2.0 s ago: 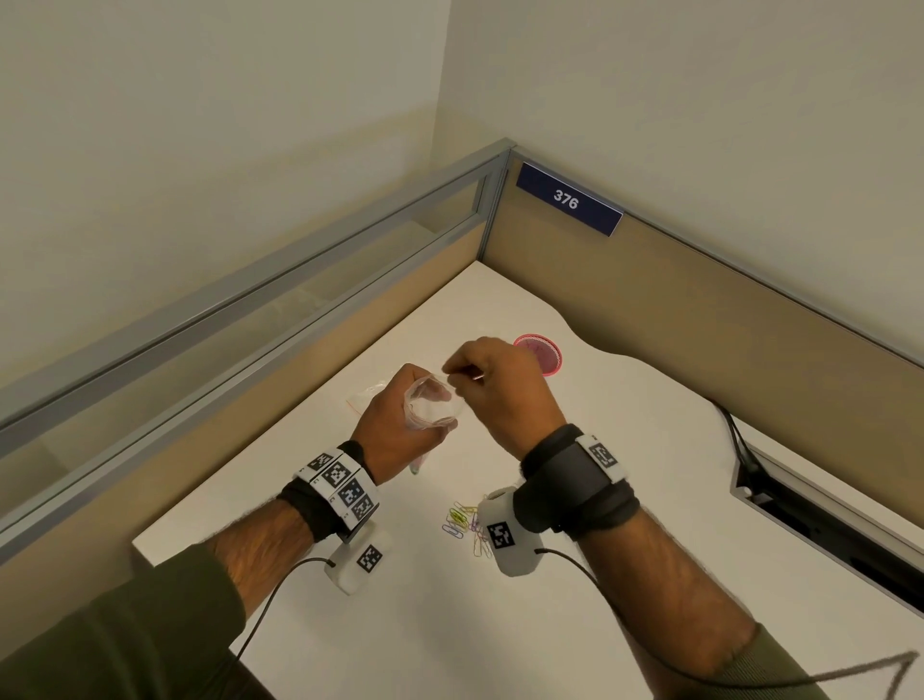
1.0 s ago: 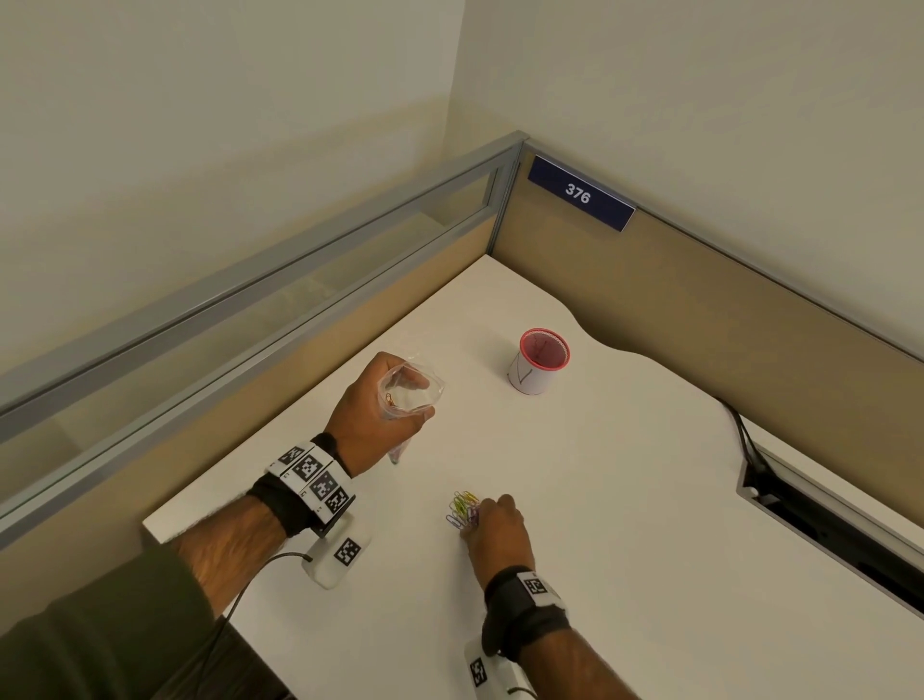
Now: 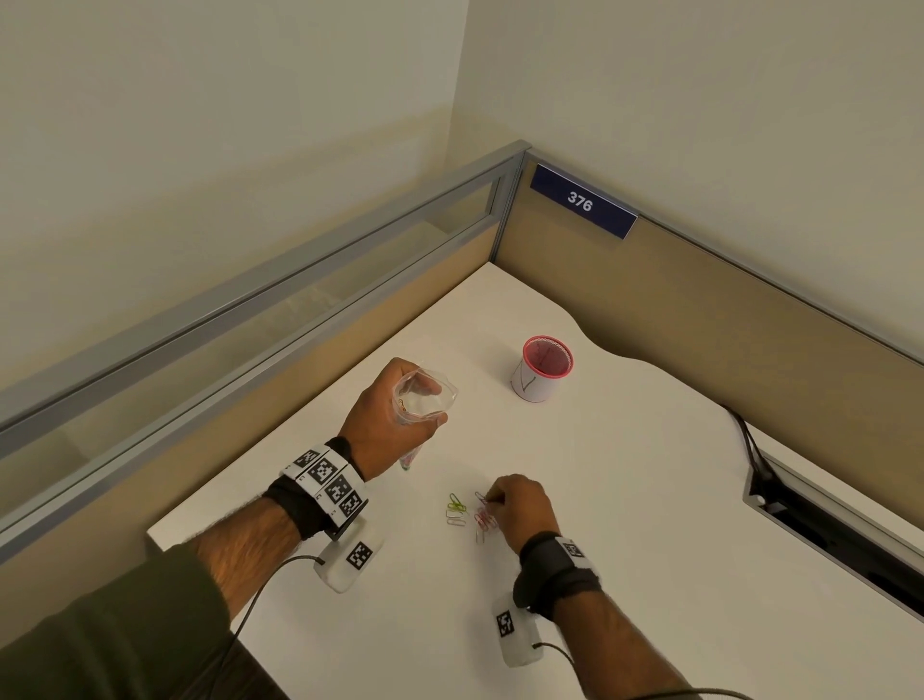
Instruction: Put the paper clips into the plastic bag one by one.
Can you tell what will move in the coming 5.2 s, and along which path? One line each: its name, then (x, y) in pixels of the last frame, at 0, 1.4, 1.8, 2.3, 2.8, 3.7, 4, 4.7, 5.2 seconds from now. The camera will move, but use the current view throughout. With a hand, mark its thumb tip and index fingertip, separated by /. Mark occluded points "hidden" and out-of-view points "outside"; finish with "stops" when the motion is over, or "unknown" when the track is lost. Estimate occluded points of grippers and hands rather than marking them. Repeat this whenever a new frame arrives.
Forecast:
small clear plastic zip bag: (423, 407) (423, 411) (422, 411) (426, 413) (426, 410) (442, 415) (435, 414) (430, 410) (430, 409)
bunch of colored paper clips: (472, 515) (472, 515) (480, 519) (490, 524) (491, 487) (493, 396) hidden hidden hidden
left hand: (443, 417)/(430, 385) (442, 423)/(430, 391) (443, 424)/(429, 392) (446, 425)/(432, 393) (448, 422)/(433, 390) (460, 427)/(448, 395) (461, 426)/(448, 395) (448, 423)/(434, 390) (452, 421)/(437, 388)
right hand: (492, 502)/(489, 503) (499, 445)/(494, 445) (452, 516)/(448, 508) (489, 553)/(496, 498) (491, 517)/(488, 517) (500, 393)/(496, 388) (448, 398)/(441, 393) (524, 518)/(521, 500) (493, 510)/(488, 507)

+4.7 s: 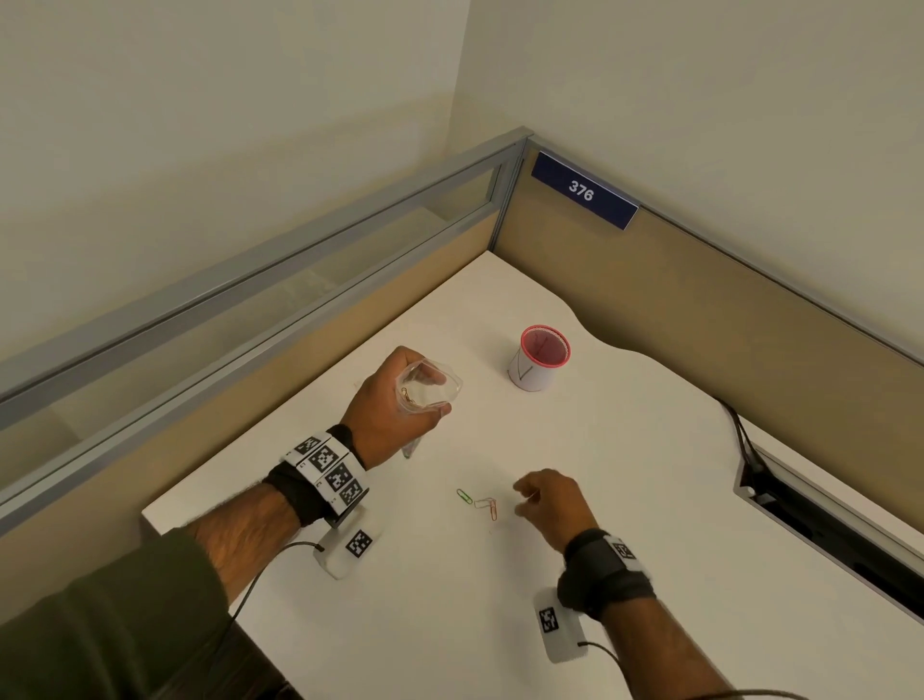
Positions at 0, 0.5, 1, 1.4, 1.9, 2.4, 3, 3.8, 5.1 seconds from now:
right hand: (518, 505)/(515, 487) (488, 496)/(483, 494) (461, 503)/(462, 493) (488, 504)/(496, 486) (488, 497)/(487, 500) (498, 440)/(501, 446) (495, 413)/(495, 415) (475, 512)/(488, 501) (493, 494)/(480, 475)

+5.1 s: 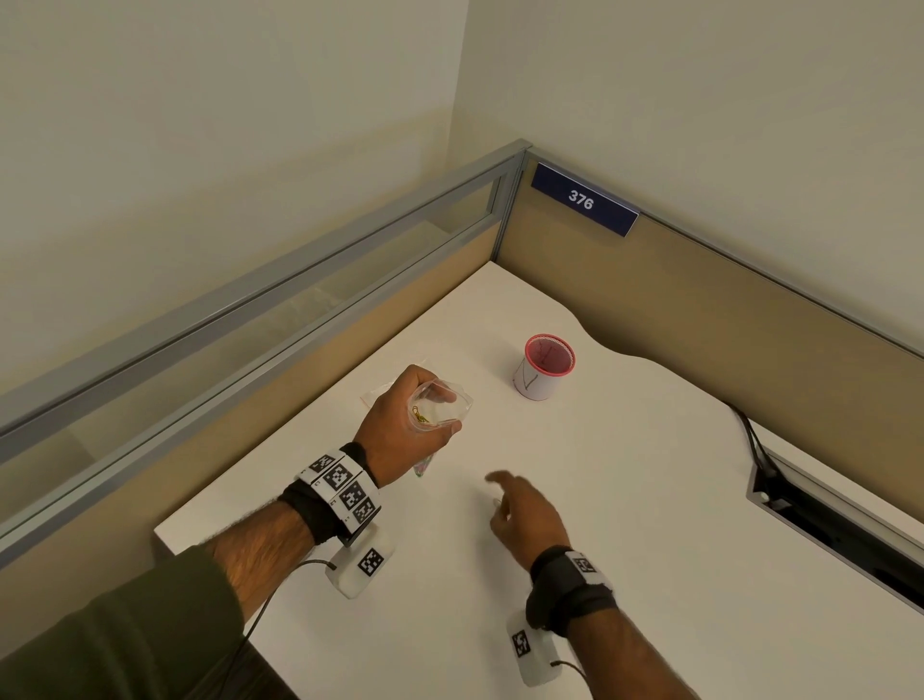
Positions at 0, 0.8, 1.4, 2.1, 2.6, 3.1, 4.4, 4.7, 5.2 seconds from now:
red paper clip: (499, 516) (499, 516) hidden hidden hidden (480, 393) hidden hidden hidden
right hand: (501, 505)/(487, 486) (518, 423)/(507, 414) (503, 519)/(499, 508) (507, 509)/(504, 511) (510, 500)/(506, 502) (487, 390)/(487, 390) (498, 525)/(504, 513) (495, 528)/(501, 514) (502, 528)/(498, 519)

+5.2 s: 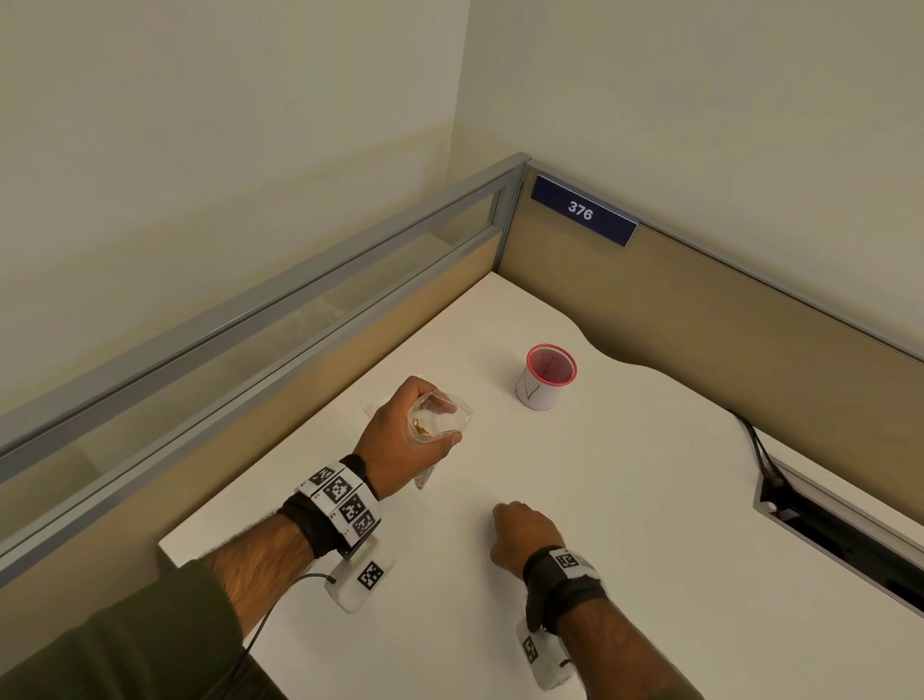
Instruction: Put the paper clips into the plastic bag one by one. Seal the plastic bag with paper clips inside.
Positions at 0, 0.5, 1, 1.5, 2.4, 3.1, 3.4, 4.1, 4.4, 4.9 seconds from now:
small clear plastic zip bag: (436, 426) (437, 424) (434, 424) (430, 420) (434, 436) (450, 451) (442, 469) (441, 437) (425, 441) (427, 446)
left hand: (454, 436)/(439, 401) (456, 435)/(442, 403) (458, 433)/(439, 400) (456, 432)/(441, 398) (433, 403)/(437, 399) (438, 421)/(439, 416) (435, 425)/(441, 427) (431, 400)/(428, 394) (432, 404)/(429, 402) (428, 406)/(430, 404)
right hand: (505, 540)/(501, 531) (497, 421)/(492, 416) (457, 407)/(443, 401) (457, 436)/(444, 426) (472, 414)/(457, 413) (506, 443)/(503, 441) (479, 457)/(489, 417) (472, 410)/(471, 414) (447, 410)/(451, 411) (435, 407)/(443, 410)

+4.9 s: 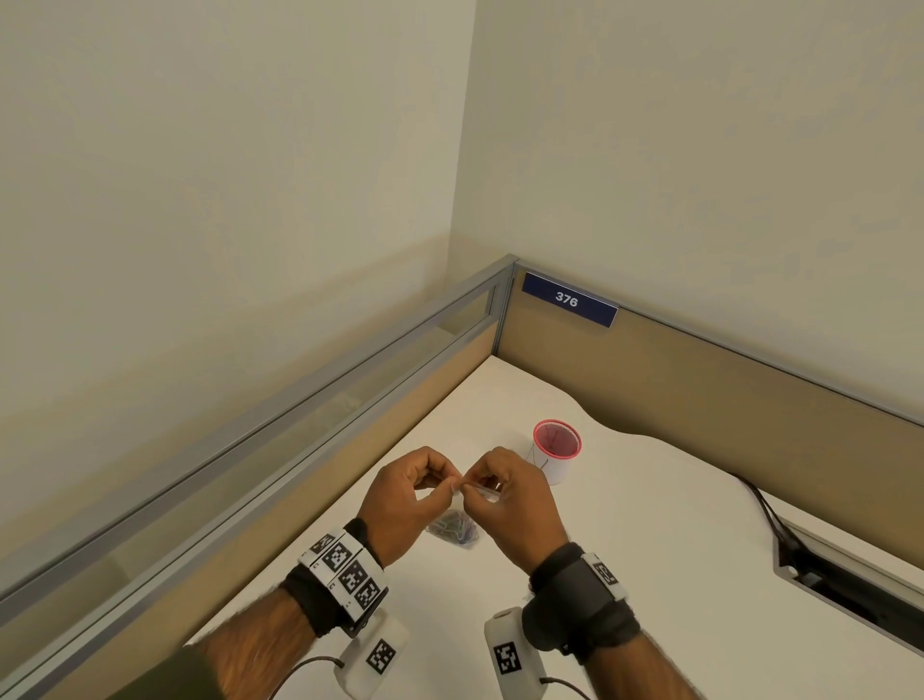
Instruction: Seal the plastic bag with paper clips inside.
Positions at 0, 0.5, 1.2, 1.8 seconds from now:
small clear plastic zip bag: (455, 520) (463, 520) (470, 509) (470, 482)
left hand: (452, 482)/(455, 480) (454, 481)/(453, 481) (438, 468)/(437, 470) (431, 458)/(457, 519)
right hand: (460, 481)/(468, 484) (473, 488)/(481, 493) (511, 489)/(513, 494) (507, 475)/(498, 476)

